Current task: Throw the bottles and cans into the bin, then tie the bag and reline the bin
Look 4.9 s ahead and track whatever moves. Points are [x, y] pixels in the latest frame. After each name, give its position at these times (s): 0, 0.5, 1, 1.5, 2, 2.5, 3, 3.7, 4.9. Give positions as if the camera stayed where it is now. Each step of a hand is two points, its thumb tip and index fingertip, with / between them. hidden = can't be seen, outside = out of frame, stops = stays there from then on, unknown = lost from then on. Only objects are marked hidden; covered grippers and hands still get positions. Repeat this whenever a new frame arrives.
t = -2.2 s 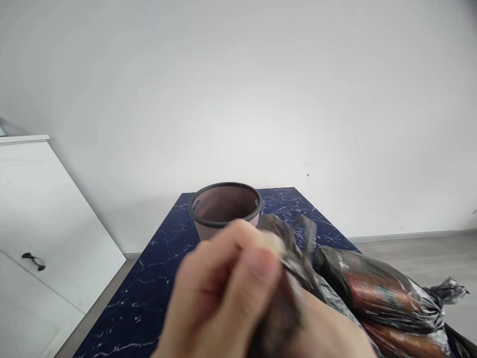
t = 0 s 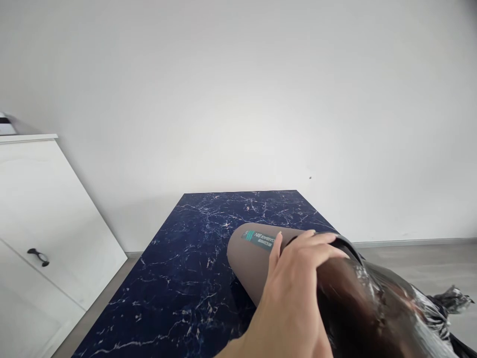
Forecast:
small gray-brown bin: [262, 257] [255, 244] [231, 231] [243, 263] [243, 263] [243, 263] [243, 263] [243, 263] [245, 243]
empty black bin liner: hidden hidden [253, 236] [262, 220] [256, 226] [241, 224] [243, 215] [241, 224] [243, 212]
left hand: [327, 308]/[348, 259] [269, 249]/[291, 216] [209, 212]/[215, 187] [210, 190]/[221, 189] [206, 190]/[201, 199] [187, 193]/[191, 180] [208, 192]/[205, 192] [213, 200]/[212, 209] [224, 245]/[223, 204]

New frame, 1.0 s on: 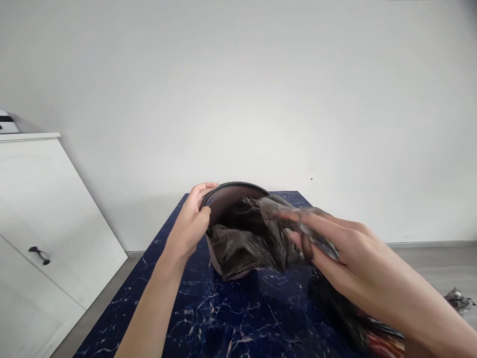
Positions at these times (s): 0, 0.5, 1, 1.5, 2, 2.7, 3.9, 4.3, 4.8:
small gray-brown bin: [235, 231] [247, 263] [247, 263] [247, 263] [247, 263] [247, 263] [247, 243] [247, 244] [246, 240]
empty black bin liner: [257, 237] [266, 220] [260, 226] [244, 225] [246, 215] [244, 224] [245, 212] [245, 210] [248, 223]
left hand: [212, 212]/[219, 187] [215, 190]/[225, 189] [211, 190]/[205, 199] [192, 193]/[195, 180] [212, 192]/[208, 192] [215, 200]/[215, 209] [226, 245]/[226, 204] [207, 219]/[215, 186] [225, 218]/[217, 183]
right hand: [292, 230]/[274, 213] [287, 227]/[271, 212] [283, 224]/[279, 221] [292, 204]/[288, 205] [283, 194]/[277, 184] unknown

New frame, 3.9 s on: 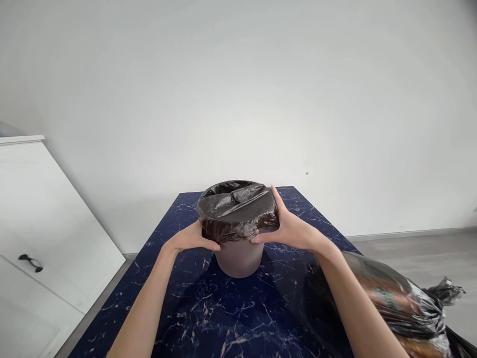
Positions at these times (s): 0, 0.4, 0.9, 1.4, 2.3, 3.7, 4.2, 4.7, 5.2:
small gray-brown bin: [238, 244] [237, 245] [236, 241] [238, 241] [308, 210] [318, 209] stops
empty black bin liner: [237, 211] [235, 210] [239, 222] [241, 222] [310, 202] [322, 202] stops
left hand: [217, 246]/[217, 203] [193, 221]/[204, 185] [212, 219]/[206, 182] [231, 233]/[215, 192] [261, 258]/[246, 229] [238, 230]/[246, 230] [241, 232]/[247, 233] [210, 248]/[210, 242] [229, 329]/[223, 287]
right hand: [254, 238]/[271, 181] [251, 226]/[255, 228] [253, 293]/[252, 283] [239, 232]/[243, 219] [306, 194]/[314, 189] [221, 253]/[222, 243] [221, 256]/[222, 244] [233, 288]/[231, 266] outside/[244, 329]

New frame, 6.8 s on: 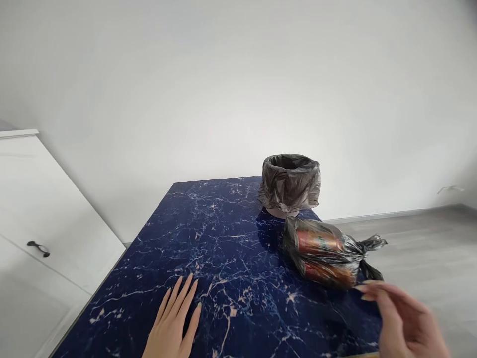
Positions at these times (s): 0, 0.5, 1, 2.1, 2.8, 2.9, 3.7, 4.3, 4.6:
black bag of bottles and cans: [324, 254] [323, 251] [251, 245] [215, 265] [220, 271] [219, 271] [231, 274] [223, 293] [219, 299]
left hand: [197, 311]/[197, 281] [195, 308]/[198, 278] [196, 308]/[198, 278] [209, 300]/[204, 277] [218, 318]/[213, 304] [217, 316]/[210, 299] [178, 299]/[180, 298] [150, 305]/[142, 299] [141, 337]/[139, 323]
right hand: [378, 293]/[377, 286] [361, 267]/[360, 256] [305, 283]/[293, 279] [218, 316]/[228, 314] [236, 310]/[231, 312] [233, 305]/[232, 310] [276, 273]/[281, 279] [266, 300]/[274, 292] [270, 303]/[275, 281]

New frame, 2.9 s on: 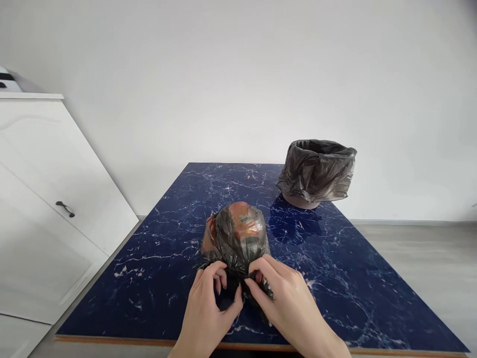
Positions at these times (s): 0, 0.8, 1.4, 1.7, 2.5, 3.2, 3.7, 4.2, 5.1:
black bag of bottles and cans: [236, 244] [249, 247] [240, 265] [238, 269] [242, 274] [249, 250] [246, 248] [247, 251] [252, 251]
orange soda can: hidden hidden hidden hidden hidden [201, 248] [156, 216] [162, 202] [166, 205]
left hand: [234, 284]/[228, 267] [196, 264]/[196, 264] [168, 264]/[159, 259] [163, 290]/[161, 278] [253, 295]/[224, 251] [219, 251]/[201, 230] [165, 219]/[138, 207] [170, 203]/[143, 186] [205, 252]/[206, 253]
right hand: [251, 276]/[250, 280] [305, 250]/[306, 258] [288, 275]/[294, 270] [292, 279]/[295, 260] [281, 234]/[284, 217] [301, 212]/[294, 215] stops

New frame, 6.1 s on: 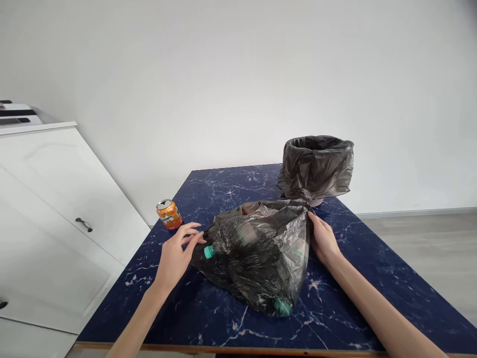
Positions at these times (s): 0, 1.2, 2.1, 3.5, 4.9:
black bag of bottles and cans: [256, 254] [257, 257] [258, 259] [265, 255] [269, 263]
clear plastic bottle with teal cap: [222, 246] [150, 229] [146, 224] stops
left hand: [203, 235]/[204, 229] [139, 203]/[126, 197] [139, 207]/[112, 196] [243, 218]/[243, 211] [196, 247]/[192, 241]

